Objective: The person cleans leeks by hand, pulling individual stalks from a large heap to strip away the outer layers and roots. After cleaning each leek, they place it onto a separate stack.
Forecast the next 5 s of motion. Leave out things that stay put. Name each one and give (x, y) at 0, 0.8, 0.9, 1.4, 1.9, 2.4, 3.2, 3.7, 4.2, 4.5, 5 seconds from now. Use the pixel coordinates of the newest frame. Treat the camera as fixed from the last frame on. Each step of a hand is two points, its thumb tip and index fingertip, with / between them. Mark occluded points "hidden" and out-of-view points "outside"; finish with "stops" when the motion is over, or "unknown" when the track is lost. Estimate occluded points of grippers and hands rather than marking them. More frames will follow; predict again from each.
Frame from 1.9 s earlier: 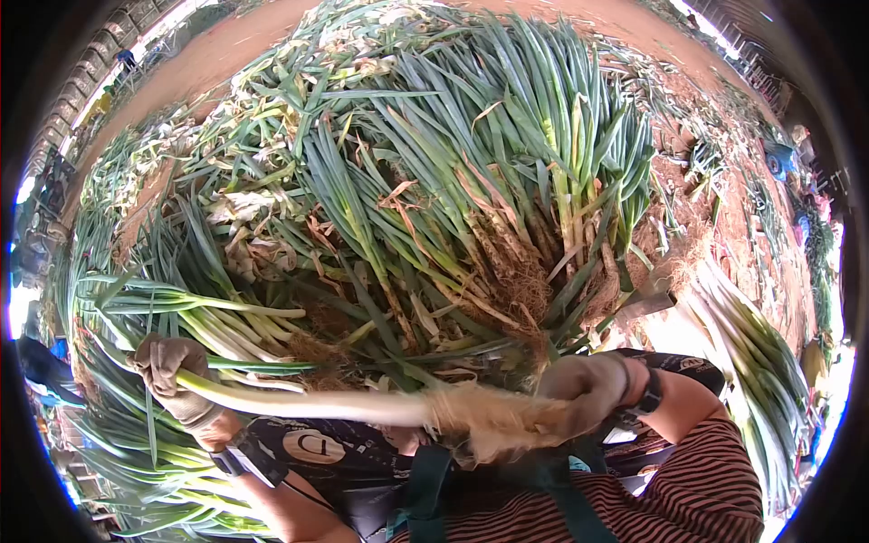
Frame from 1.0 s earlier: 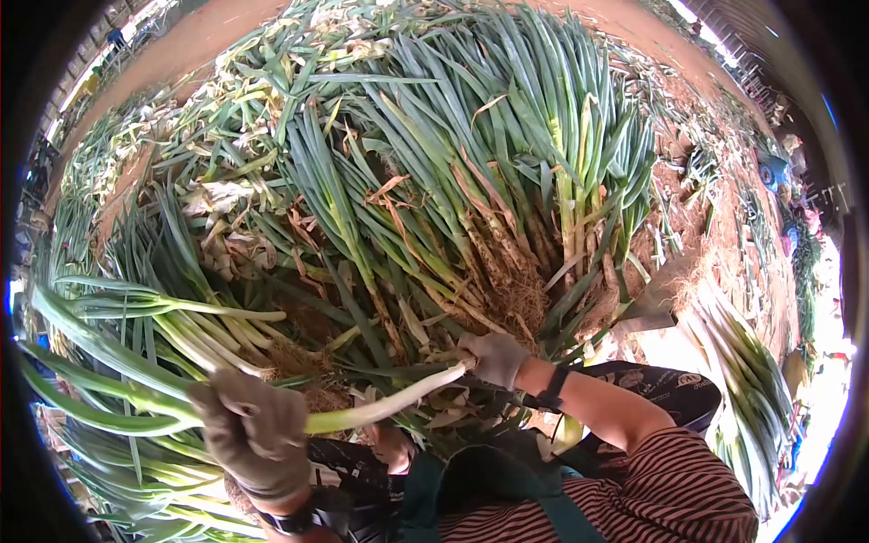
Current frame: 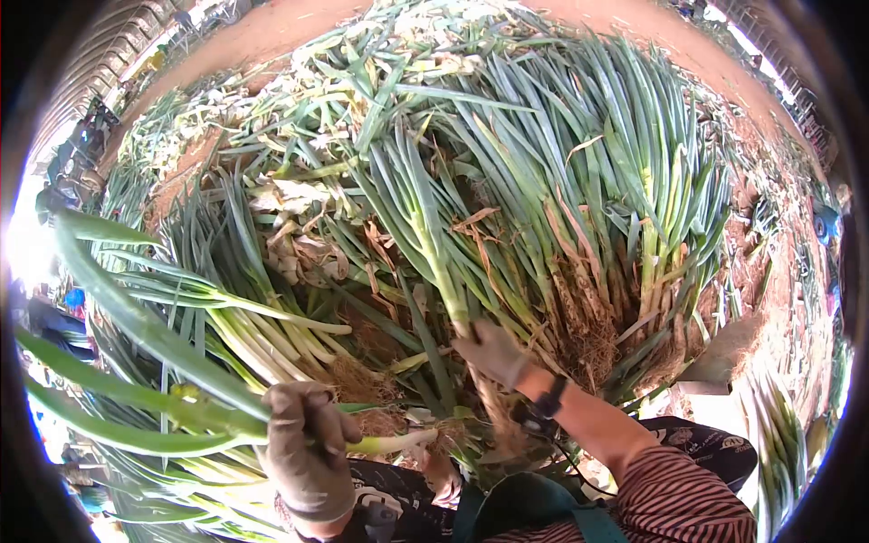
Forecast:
slender leek with a peeled white stalk: (258, 433) (378, 393) (335, 417) (316, 392) (295, 402) (335, 426) (304, 476) (273, 412) (298, 447) (255, 461) (358, 488)
thick leek with long blue-green leaves: (439, 267) (434, 317) (411, 304) (374, 332) (362, 318) (338, 314) (330, 443) (323, 386) (365, 433) (320, 424) (442, 457)
left hand: (270, 390)/(313, 396) (487, 425)/(477, 392) (442, 453)/(434, 405) (407, 416)/(400, 397) (386, 403)/(381, 401) (438, 424)/(439, 430) (404, 455)/(395, 432) (349, 400)/(343, 387) (395, 443)/(370, 412) (325, 439)/(326, 436) (480, 535)/(479, 450)
right hand: (456, 342)/(465, 334) (532, 404)/(525, 409) (537, 405)/(534, 403) (497, 495)/(488, 484) (484, 463)/(480, 455) (511, 497)/(470, 481) (499, 520)/(532, 467) (493, 454)/(519, 421) (502, 501)/(502, 495) (613, 425)/(610, 415) (528, 504)/(510, 483)

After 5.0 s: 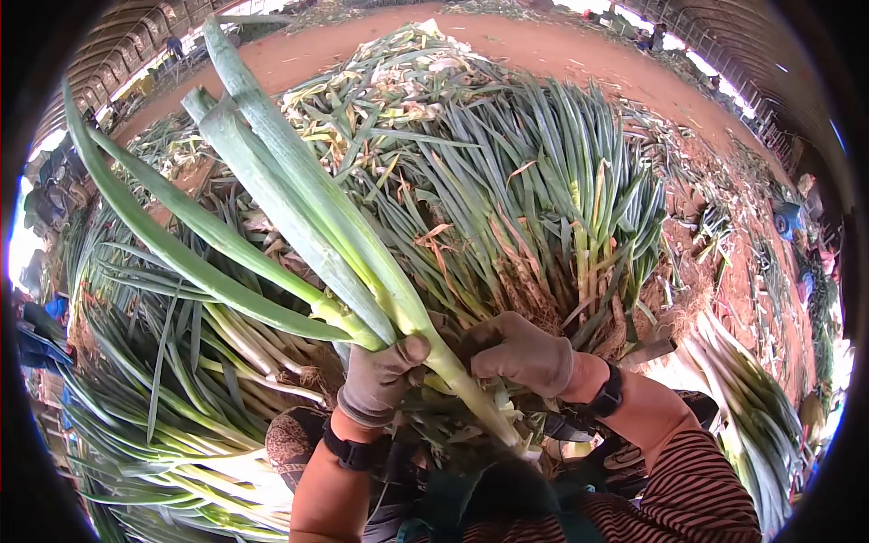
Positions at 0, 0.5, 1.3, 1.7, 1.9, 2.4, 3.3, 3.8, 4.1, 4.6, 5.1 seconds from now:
slender leek with a peeled white stalk: (346, 323) (358, 326) (387, 314) (391, 309) (390, 309) (395, 309) (457, 342) (285, 226) (303, 222) (270, 229) (246, 237)
thick leek with long blue-green leaves: (401, 305) (414, 314) (442, 319) (445, 320) (444, 323) (443, 324) (468, 352) (343, 247) (343, 243) (322, 230) (298, 245)
left hand: (425, 339)/(426, 316) (438, 355)/(445, 328) (456, 341)/(442, 326) (457, 330)/(444, 315) (456, 331)/(443, 318) (452, 330)/(448, 328) (502, 359)/(502, 359) (342, 225)/(335, 212) (344, 220)/(331, 213) (329, 217)/(320, 218) (296, 215)/(288, 216)
right hand: (469, 368)/(456, 366) (487, 377)/(468, 373) (511, 371)/(511, 355) (504, 388)/(486, 381) (493, 383)/(486, 379) (551, 409)/(552, 401) (529, 446)/(535, 430) (581, 459)/(590, 456) (585, 460)/(589, 459) (496, 338)/(504, 302) (481, 396)/(491, 382)

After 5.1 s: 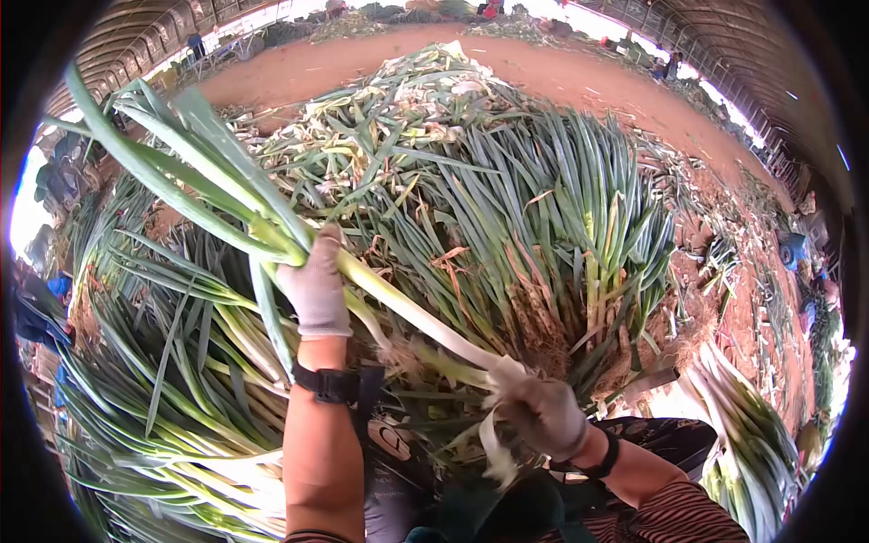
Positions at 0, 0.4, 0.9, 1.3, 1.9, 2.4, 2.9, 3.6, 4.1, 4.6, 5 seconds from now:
slender leek with a peeled white stalk: (278, 244) (244, 265) (309, 251) (215, 286) (83, 415) hidden hidden hidden hidden hidden hidden
thick leek with long blue-green leaves: (333, 258) (288, 268) (363, 251) (257, 267) (107, 413) hidden hidden hidden hidden hidden hidden
leek with pale green leaves: hidden hidden hidden hidden hidden (481, 301) (481, 301) (485, 303) (440, 305) (381, 295) (411, 290)
left hand: (331, 229)/(321, 228) (283, 242)/(279, 248) (360, 226)/(355, 231) (257, 243)/(266, 239) (81, 388)/(90, 372) (223, 309)/(232, 283) (412, 271)/(412, 268) (426, 294)/(425, 294) (455, 311)/(454, 311) (381, 292)/(396, 287) (411, 300)/(412, 287)
right hand: (499, 414)/(509, 401) (588, 428)/(589, 398) (542, 346)/(536, 343) (583, 384)/(593, 376) (548, 401)/(555, 396) (523, 364)/(529, 349) (495, 432)/(495, 426) (509, 354)/(522, 348) (535, 391)/(544, 349) (552, 360)/(546, 352) (558, 368)/(558, 361)

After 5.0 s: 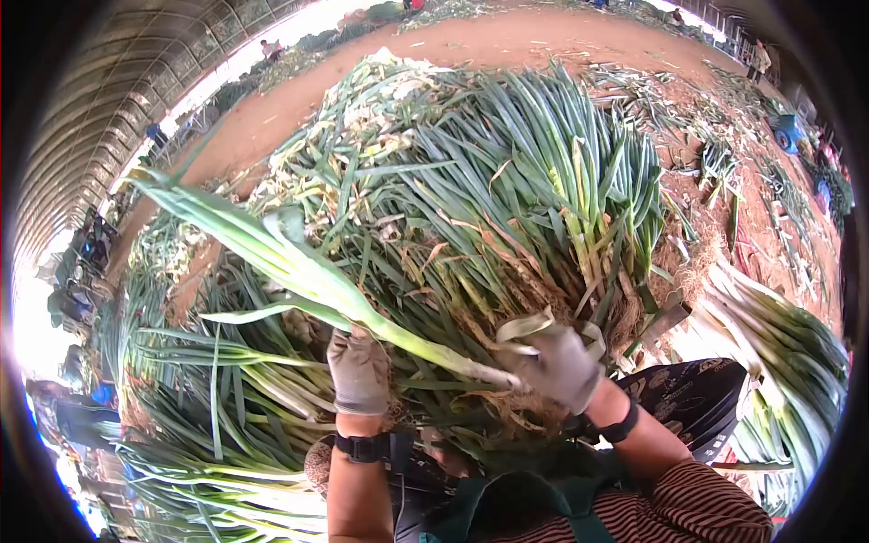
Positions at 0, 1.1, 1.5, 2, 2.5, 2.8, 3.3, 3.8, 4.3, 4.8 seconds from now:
leek with pale green leaves: (360, 315) (416, 295) (402, 307) (357, 381) (364, 430) (346, 442) (264, 444) (268, 412) (303, 395) (334, 394)
left hand: (357, 325)/(359, 313) (492, 389)/(483, 387) (445, 359)/(437, 349) (374, 371)/(378, 361) (406, 426)/(390, 411) (361, 451)/(353, 415) (233, 464)/(245, 430) (223, 427)/(266, 379) (271, 378)/(297, 374) (298, 379)/(322, 377)
right hand: (507, 353)/(511, 344) (514, 376)/(520, 350) (518, 374)/(523, 341) (518, 358)/(528, 332) (427, 354)/(435, 348) (440, 409)/(436, 388) (535, 360)/(531, 359) (384, 467)/(382, 433) (516, 438)/(521, 424) (481, 422)/(463, 405)

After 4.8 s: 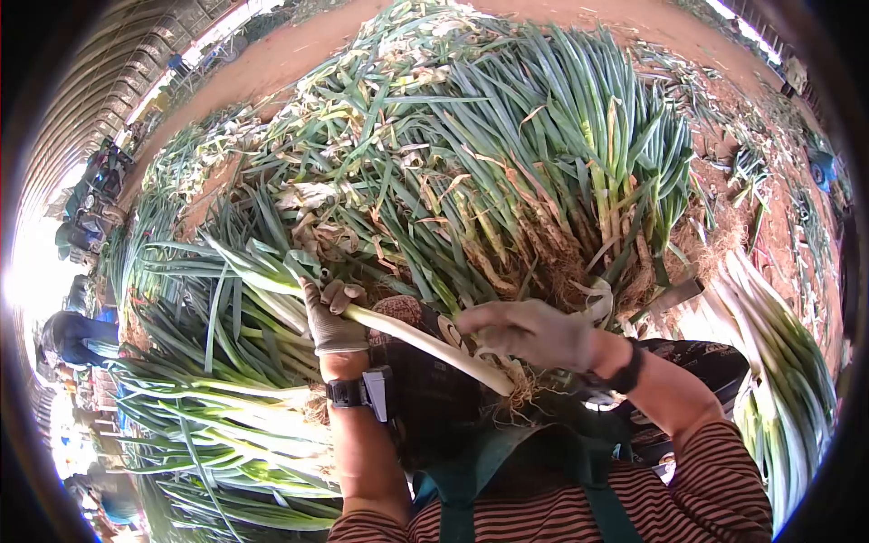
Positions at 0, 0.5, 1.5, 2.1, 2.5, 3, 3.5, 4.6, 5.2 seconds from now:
leek with pale green leaves: (333, 304) (337, 301) (213, 332) stops
thick leek with a broad fan of leaves: hidden hidden (469, 231) (457, 226) (431, 219) (450, 181) (381, 174) (363, 199) (364, 198)
left hand: (298, 281)/(323, 280) (302, 282)/(325, 286) (236, 250)/(248, 238) (373, 213)/(382, 213) (411, 233)/(419, 244) (495, 319)/(489, 325) (393, 207)/(402, 193) (376, 199)/(371, 194) (374, 213)/(383, 196)
right hand: (484, 342)/(467, 322) (581, 405)/(564, 405) (527, 313)/(532, 304) (474, 278)/(486, 277) (474, 336)/(491, 332) (521, 347)/(533, 312) (517, 346)/(524, 324) (529, 303)/(545, 292) (495, 331)/(490, 328)

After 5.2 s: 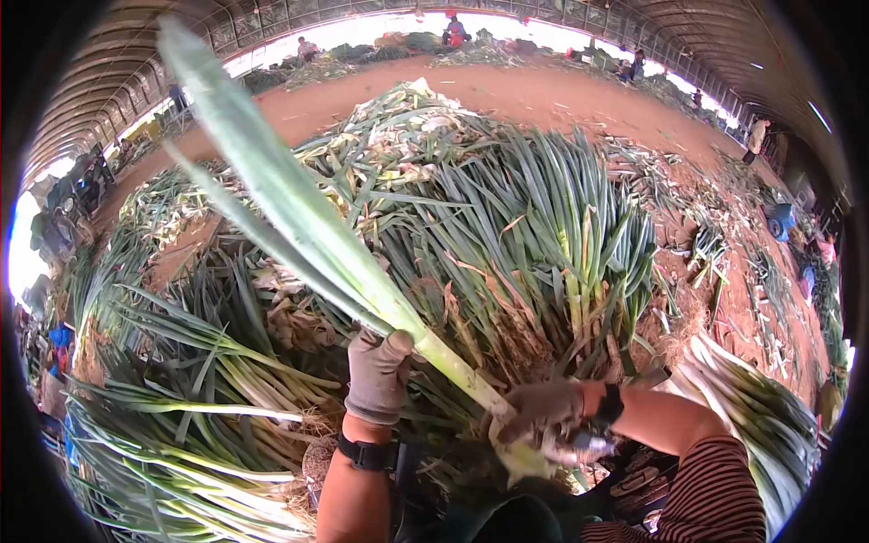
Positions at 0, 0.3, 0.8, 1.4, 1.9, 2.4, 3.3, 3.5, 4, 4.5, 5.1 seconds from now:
thick leek with a broad fan of leaves: (401, 323) (425, 310) (483, 297) (456, 303) (392, 377) (379, 399) (344, 437) (362, 454) (348, 457) (336, 463) (346, 475)
left hand: (405, 336)/(405, 316) (431, 333)/(427, 324) (475, 355)/(465, 345) (388, 318)/(411, 316) (352, 331)/(380, 340) (328, 351)/(341, 365) (358, 436)/(333, 398) (359, 457)/(322, 404) (349, 455)/(307, 425) (341, 461)/(303, 434) (347, 482)/(299, 439)
right hand: (500, 436)/(490, 432) (483, 450)/(484, 438) (525, 414)/(536, 385) (510, 433)/(524, 387) (453, 461)/(458, 435) (568, 510)/(577, 495) (518, 450)/(520, 418) (455, 457)/(454, 424) (412, 434)/(406, 407) (410, 428)/(395, 418) (427, 420)/(422, 418)

